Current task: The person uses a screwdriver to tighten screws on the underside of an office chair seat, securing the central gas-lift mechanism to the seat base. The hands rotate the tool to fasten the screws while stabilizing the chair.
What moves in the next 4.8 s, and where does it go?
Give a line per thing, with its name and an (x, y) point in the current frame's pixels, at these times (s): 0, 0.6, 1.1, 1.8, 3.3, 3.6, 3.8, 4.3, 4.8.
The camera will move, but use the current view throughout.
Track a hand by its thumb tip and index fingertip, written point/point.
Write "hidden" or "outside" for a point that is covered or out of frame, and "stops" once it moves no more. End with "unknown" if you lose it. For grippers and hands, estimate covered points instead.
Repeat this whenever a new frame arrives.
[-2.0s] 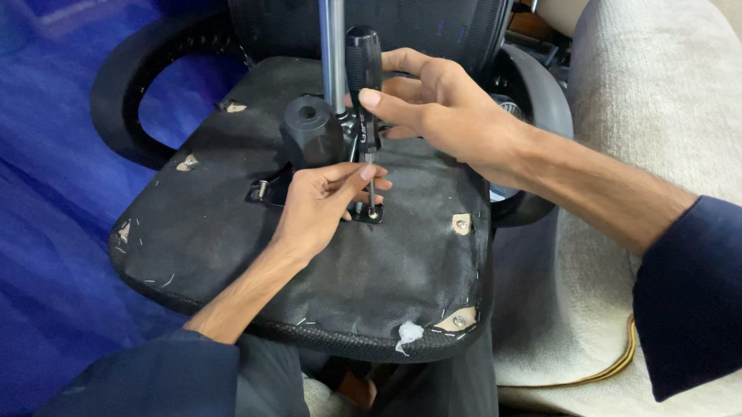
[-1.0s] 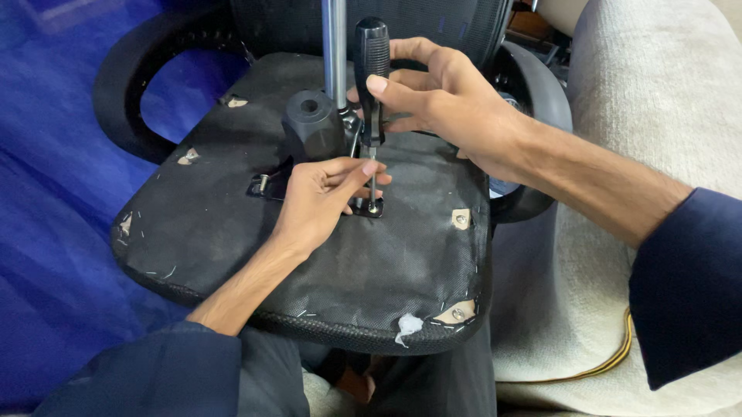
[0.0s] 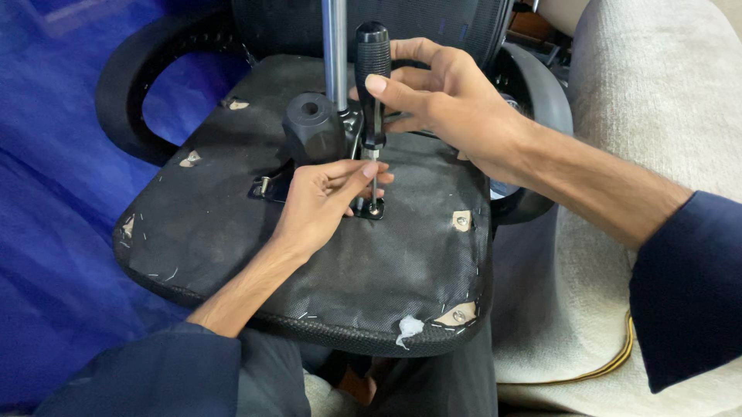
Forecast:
right hand: (372, 83)/(368, 59) (373, 81)/(360, 73) (373, 80)/(364, 65) (363, 106)/(354, 79) (361, 110)/(352, 76) (367, 92)/(362, 54) (362, 104)/(358, 71) (363, 101)/(361, 77) (366, 101)/(358, 67)

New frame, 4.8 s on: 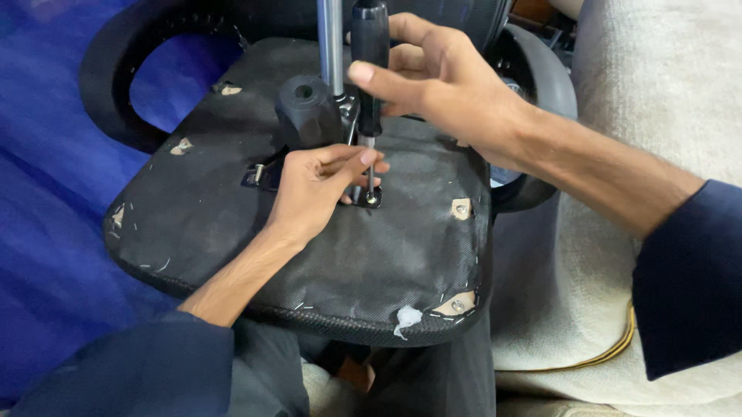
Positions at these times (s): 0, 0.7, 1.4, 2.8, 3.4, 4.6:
black-handled screwdriver: (370, 103) (378, 103) (372, 98) (380, 101) (386, 100) (382, 95)
right hand: (363, 80)/(354, 43) (362, 81)/(356, 38) (365, 70)/(369, 28) (360, 78)/(356, 41) (359, 73)/(355, 31) (374, 50)/(372, 40)

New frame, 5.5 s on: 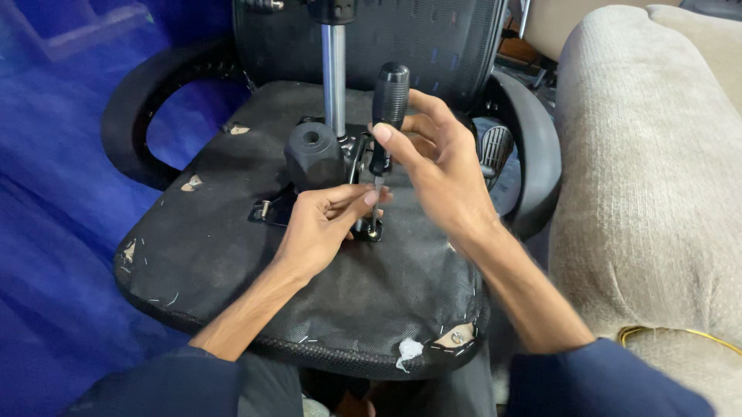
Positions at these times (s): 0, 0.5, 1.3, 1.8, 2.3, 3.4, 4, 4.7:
right hand: (382, 133)/(398, 97) (387, 140)/(406, 109) (405, 132)/(391, 115) (398, 136)/(392, 112) (384, 137)/(386, 117) (379, 136)/(374, 117) (397, 138)/(376, 125) (408, 129)/(392, 117)

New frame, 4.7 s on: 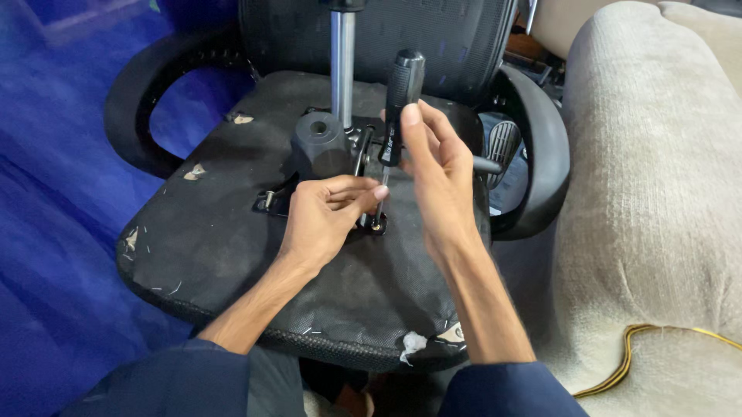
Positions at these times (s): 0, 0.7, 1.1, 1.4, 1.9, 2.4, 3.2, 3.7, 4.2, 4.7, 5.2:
right hand: (413, 114)/(396, 103) (389, 118)/(383, 106) (413, 107)/(382, 121) (407, 113)/(395, 104) (404, 113)/(398, 98) (389, 123)/(381, 110) (411, 116)/(407, 100) (414, 116)/(414, 95) (410, 116)/(418, 90) (411, 114)/(430, 88) (413, 110)/(419, 82)

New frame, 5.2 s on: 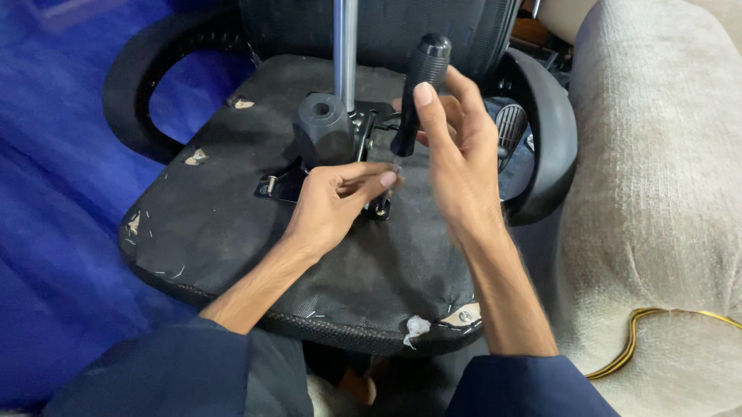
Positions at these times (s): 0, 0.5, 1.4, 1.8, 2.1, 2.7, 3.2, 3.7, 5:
right hand: (424, 92)/(429, 65) (417, 103)/(428, 73) (407, 107)/(392, 99) (421, 104)/(406, 88) (406, 108)/(405, 88) (420, 116)/(414, 96) (409, 116)/(409, 88) (406, 115)/(401, 101) (402, 127)/(396, 104)

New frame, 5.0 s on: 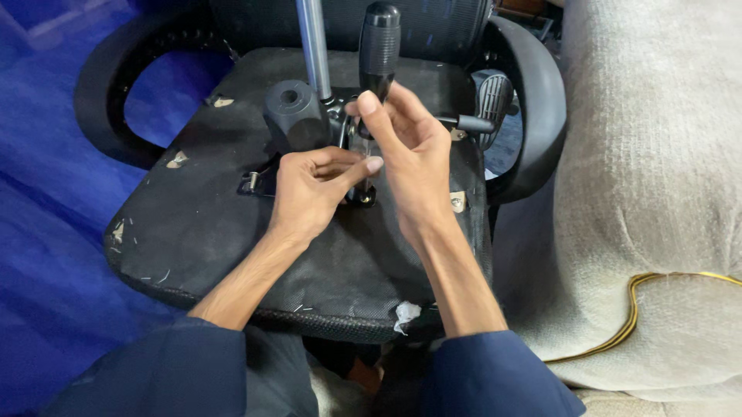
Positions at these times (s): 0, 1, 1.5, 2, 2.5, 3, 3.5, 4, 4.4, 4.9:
black-handled screwdriver: (373, 95) (374, 93) (370, 94) (365, 93) (383, 99) (388, 92) (388, 95) (394, 89) (360, 130) (368, 161)
left hand: (375, 166)/(370, 161) (369, 162)/(377, 150) (363, 158)/(371, 147) (366, 163)/(366, 150) (370, 173)/(366, 160) (370, 186)/(365, 163) (370, 204)/(358, 182) (356, 186)/(341, 160) (322, 160)/(337, 170) (339, 150)/(351, 165)
right hand: (368, 102)/(363, 81) (390, 94)/(364, 102) (367, 93)/(381, 63) (353, 95)/(365, 64) (351, 103)/(366, 74) (387, 88)/(392, 55) (388, 91)/(400, 50) (392, 89)/(424, 45) (347, 149)/(376, 104) (333, 182)/(356, 146)

